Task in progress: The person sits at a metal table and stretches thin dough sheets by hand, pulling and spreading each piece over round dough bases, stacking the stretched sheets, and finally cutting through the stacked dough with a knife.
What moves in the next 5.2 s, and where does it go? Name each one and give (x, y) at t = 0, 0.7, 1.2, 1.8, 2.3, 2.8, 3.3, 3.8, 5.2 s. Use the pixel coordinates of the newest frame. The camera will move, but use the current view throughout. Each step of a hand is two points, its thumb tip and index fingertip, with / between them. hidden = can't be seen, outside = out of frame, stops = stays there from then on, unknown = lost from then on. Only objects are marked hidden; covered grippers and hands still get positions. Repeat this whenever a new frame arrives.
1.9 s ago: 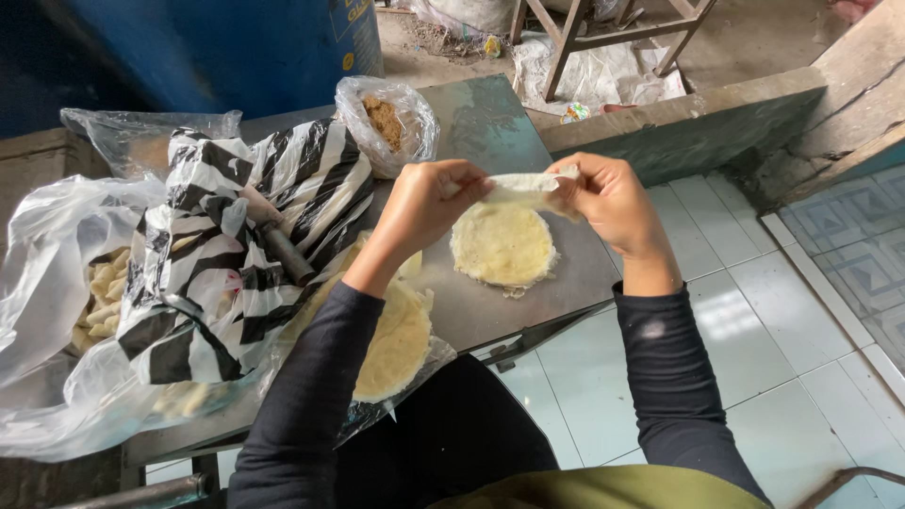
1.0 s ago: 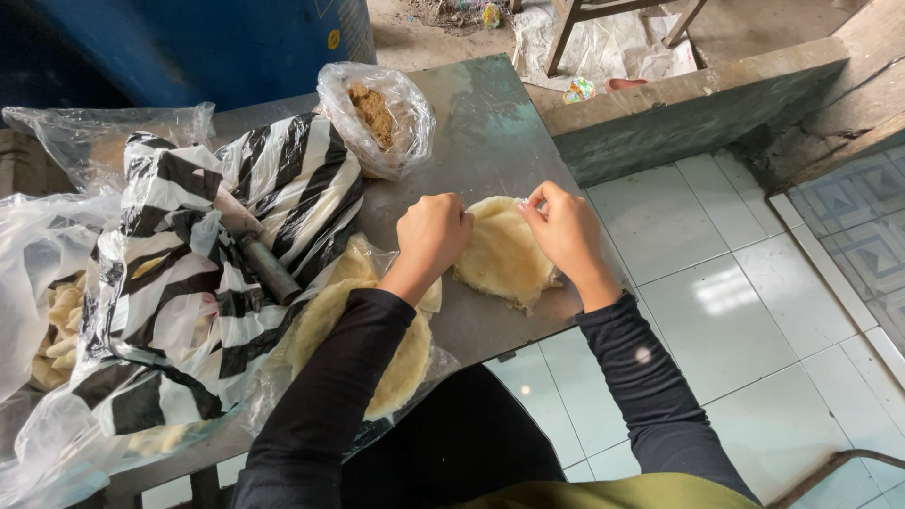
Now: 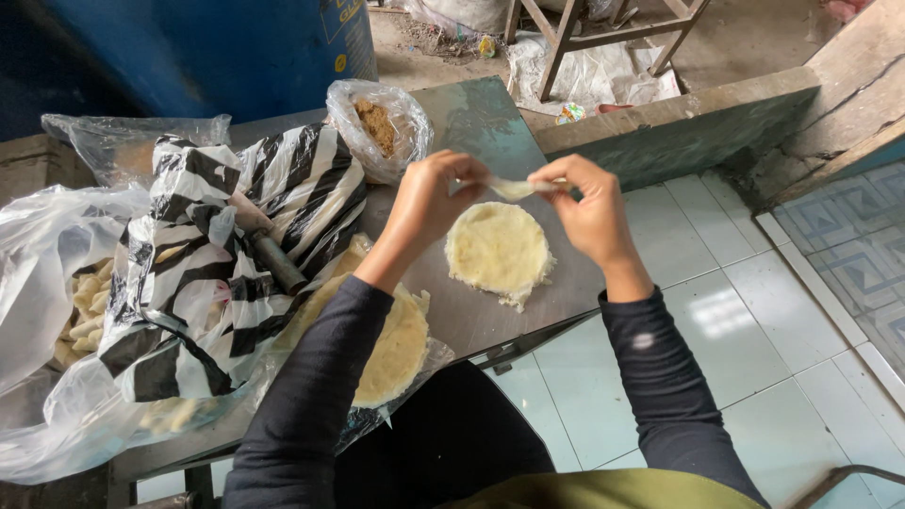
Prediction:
thin round dough sheet: (512, 188) (501, 241) (487, 255) stops
thin round dough sheet: (392, 346) (392, 346) (392, 346) (392, 346) (392, 346) (392, 346) (392, 346) (289, 381) (489, 230)
left hand: (480, 191)/(484, 175) (476, 277)/(480, 278) (366, 282)/(361, 250) (311, 397)/(296, 389) (373, 422)/(317, 405) (383, 401)/(323, 397) (377, 400)/(313, 406) (357, 400)/(309, 406) (396, 388)/(350, 337)
right hand: (539, 189)/(538, 180) (543, 278)/(531, 277) (475, 292)/(469, 278) (367, 369)/(352, 350) (382, 404)/(366, 393) (389, 391)/(369, 392) (371, 396)/(348, 367) (351, 388)/(345, 379) (485, 197)/(468, 200)

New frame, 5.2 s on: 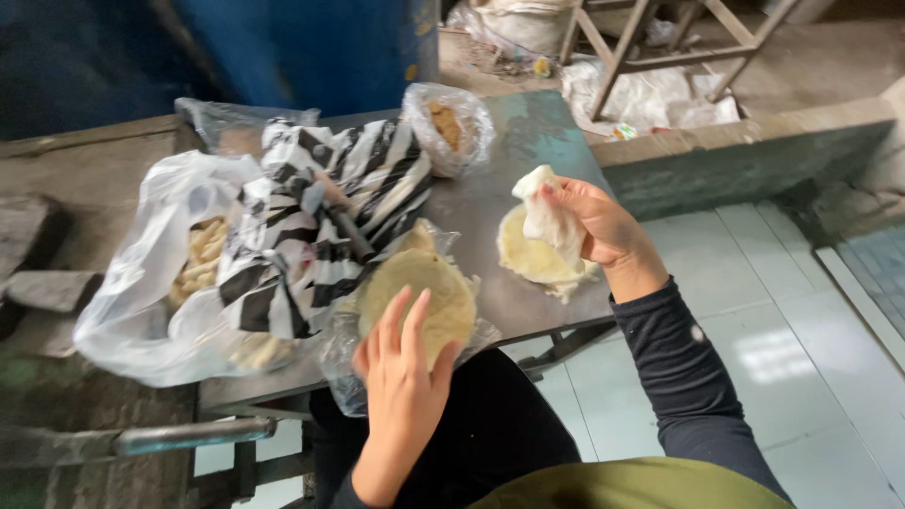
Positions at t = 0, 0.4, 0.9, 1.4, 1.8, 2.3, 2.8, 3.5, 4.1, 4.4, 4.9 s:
thin round dough sheet: (549, 215) (591, 221) (553, 236) (553, 235) (546, 244) stops
thin round dough sheet: (419, 300) (419, 300) (419, 300) (419, 300) (419, 300) (419, 300) (400, 308) (395, 306) (457, 229) (525, 244) (577, 192)
left hand: (454, 346)/(422, 292) (582, 190)/(577, 178) (538, 257)/(540, 259) (527, 266)/(535, 266) (446, 257)/(447, 233) (405, 375)/(369, 351) (401, 369)/(365, 349) (394, 379)/(400, 349) (400, 378)/(403, 348) (503, 301)/(458, 225) (541, 211)/(549, 207)
right hand: (548, 185)/(531, 187) (614, 170)/(606, 175) (593, 260)/(577, 260) (587, 276)/(570, 268) (533, 303)/(527, 290) (419, 370)/(413, 351) (412, 336)/(412, 331) (405, 336)/(403, 319) (469, 185)/(449, 189) (534, 188)/(526, 200) (610, 216)/(600, 212)

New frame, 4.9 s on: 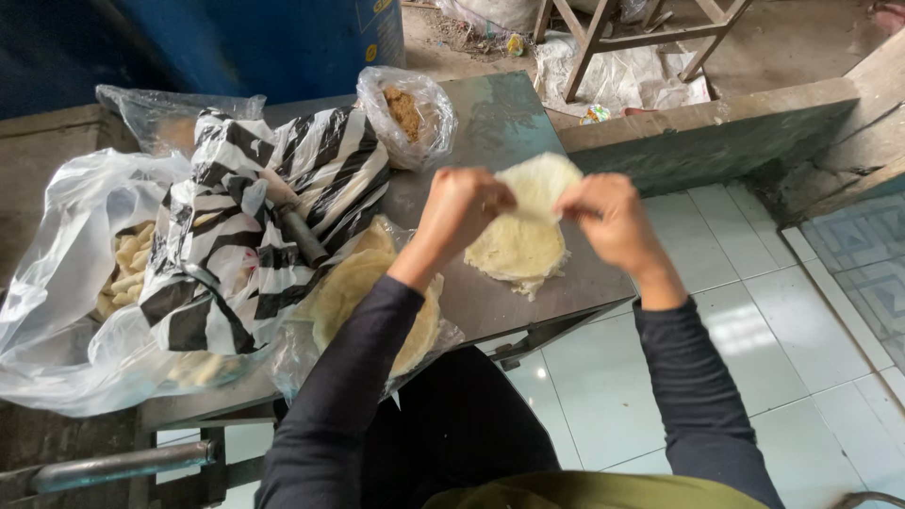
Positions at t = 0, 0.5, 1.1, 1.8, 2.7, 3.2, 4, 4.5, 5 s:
thin round dough sheet: (539, 187) (516, 232) (502, 238) (502, 238) (502, 238) (502, 238) (502, 238) hidden hidden
thin round dough sheet: (365, 300) (365, 300) (365, 300) (365, 300) (378, 324) (377, 328) (496, 279) (521, 242) (513, 234)
left hand: (501, 207)/(509, 203) (484, 258)/(491, 262) (359, 292)/(362, 272) (362, 373)/(355, 360) (330, 315)/(321, 294) (360, 356)/(350, 335) (427, 231)/(435, 227) (489, 218)/(484, 197) (496, 214)/(488, 194)
right hand: (572, 212)/(562, 209) (564, 262)/(549, 260) (458, 330)/(448, 317) (373, 313)/(363, 289) (423, 390)/(401, 390) (455, 371)/(423, 372) (544, 246)/(539, 232) (540, 202)/(536, 201) (528, 206)/(525, 190)

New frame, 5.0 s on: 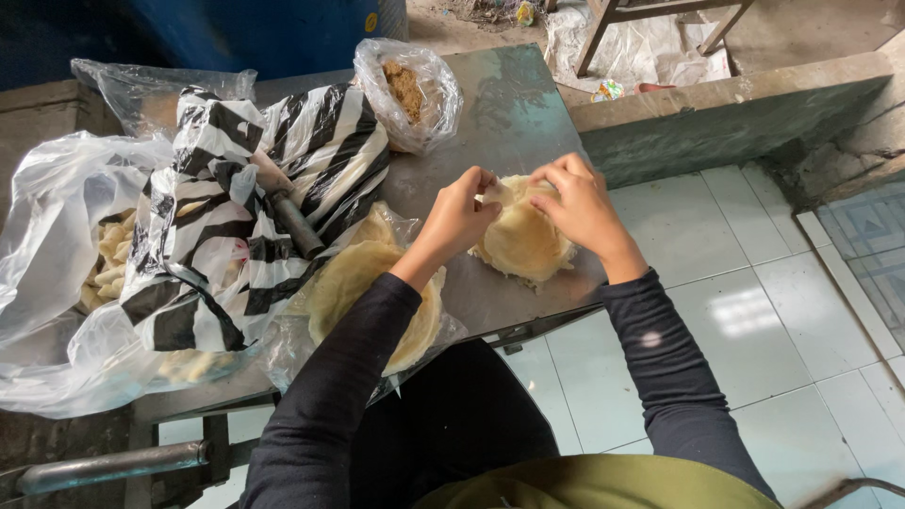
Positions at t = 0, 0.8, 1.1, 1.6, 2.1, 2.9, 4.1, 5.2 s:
thin round dough sheet: (520, 226) (523, 228) (523, 229) (525, 226) (523, 225) (495, 251) stops
thin round dough sheet: (362, 294) (362, 294) (362, 294) (362, 294) (362, 294) (362, 294) (362, 294) (419, 190)
left hand: (502, 205)/(495, 182) (493, 215)/(485, 189) (482, 228)/(479, 194) (478, 223)/(476, 198) (472, 219)/(473, 196) (338, 297)/(330, 277) (361, 375)/(320, 344) (389, 371)/(367, 326)
right hand: (537, 195)/(534, 178) (503, 187)/(501, 185) (508, 191)/(510, 183) (530, 187)/(530, 179) (525, 179)/(526, 175) (430, 255)/(423, 245) (388, 347)/(365, 347) (403, 150)/(391, 154)

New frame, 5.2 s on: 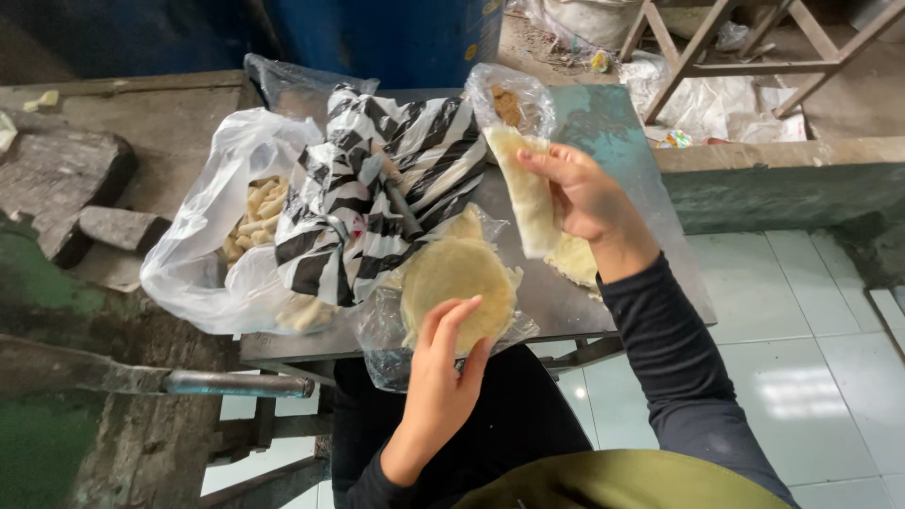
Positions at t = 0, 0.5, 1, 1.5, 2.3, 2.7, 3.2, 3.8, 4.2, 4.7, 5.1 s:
thin round dough sheet: (525, 191) (518, 255) (543, 346) (565, 306) (510, 283) (525, 319) (528, 311) (531, 279) (558, 300) (541, 292) (527, 290)
left hand: (487, 340)/(472, 297) (461, 296)/(532, 258) (518, 316)/(496, 274) (512, 322)/(528, 307) (501, 300)/(513, 275) (537, 305)/(532, 281) (517, 295)/(520, 289) (518, 265)/(518, 269) (549, 279)/(537, 260) (524, 276)/(522, 273) (487, 263)/(507, 257)
right hand: (525, 152)/(511, 154) (531, 327)/(539, 282) (587, 299)/(564, 285) (597, 264)/(579, 253) (532, 310)/(537, 288) (551, 291)/(541, 283) (540, 302)/(544, 271) (575, 254)/(552, 244) (564, 260)/(552, 264) (569, 265)/(555, 268) (567, 263)/(550, 256)

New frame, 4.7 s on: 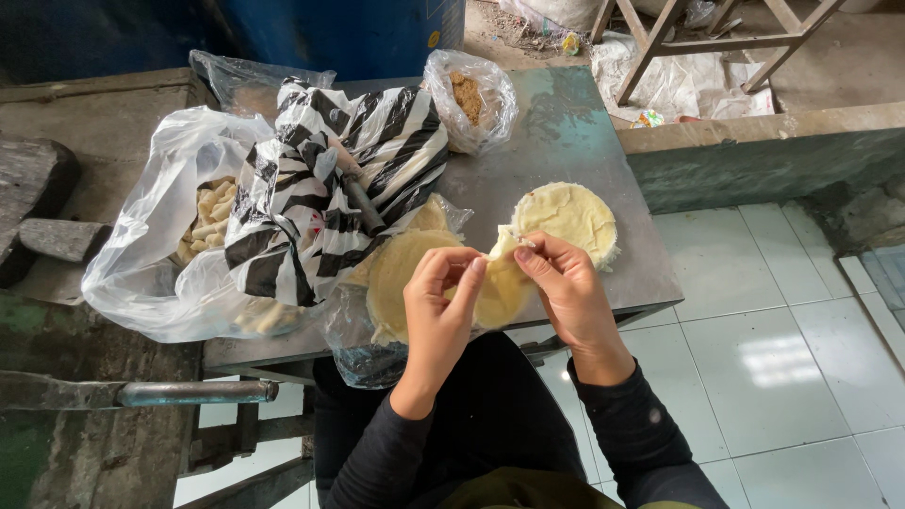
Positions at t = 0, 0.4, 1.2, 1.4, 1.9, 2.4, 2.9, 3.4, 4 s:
thin round dough sheet: (501, 280) (489, 278) (515, 277) (508, 283) (490, 276) (503, 282) (514, 266) (512, 233) (569, 224)
left hand: (480, 264)/(479, 262) (448, 254)/(468, 246) (488, 276)/(471, 233) (512, 275)/(488, 225) (460, 247)/(464, 249) (491, 253)/(488, 254) (500, 249)/(496, 232) (457, 228)/(470, 218) (491, 234)/(492, 228)
right hand: (524, 251)/(512, 255) (523, 249)/(507, 243) (516, 256)/(511, 255) (512, 256)/(512, 255) (538, 242)/(536, 239) (497, 281)/(514, 245) (548, 235)/(542, 232) (569, 221)/(561, 213) (637, 199)/(622, 188)

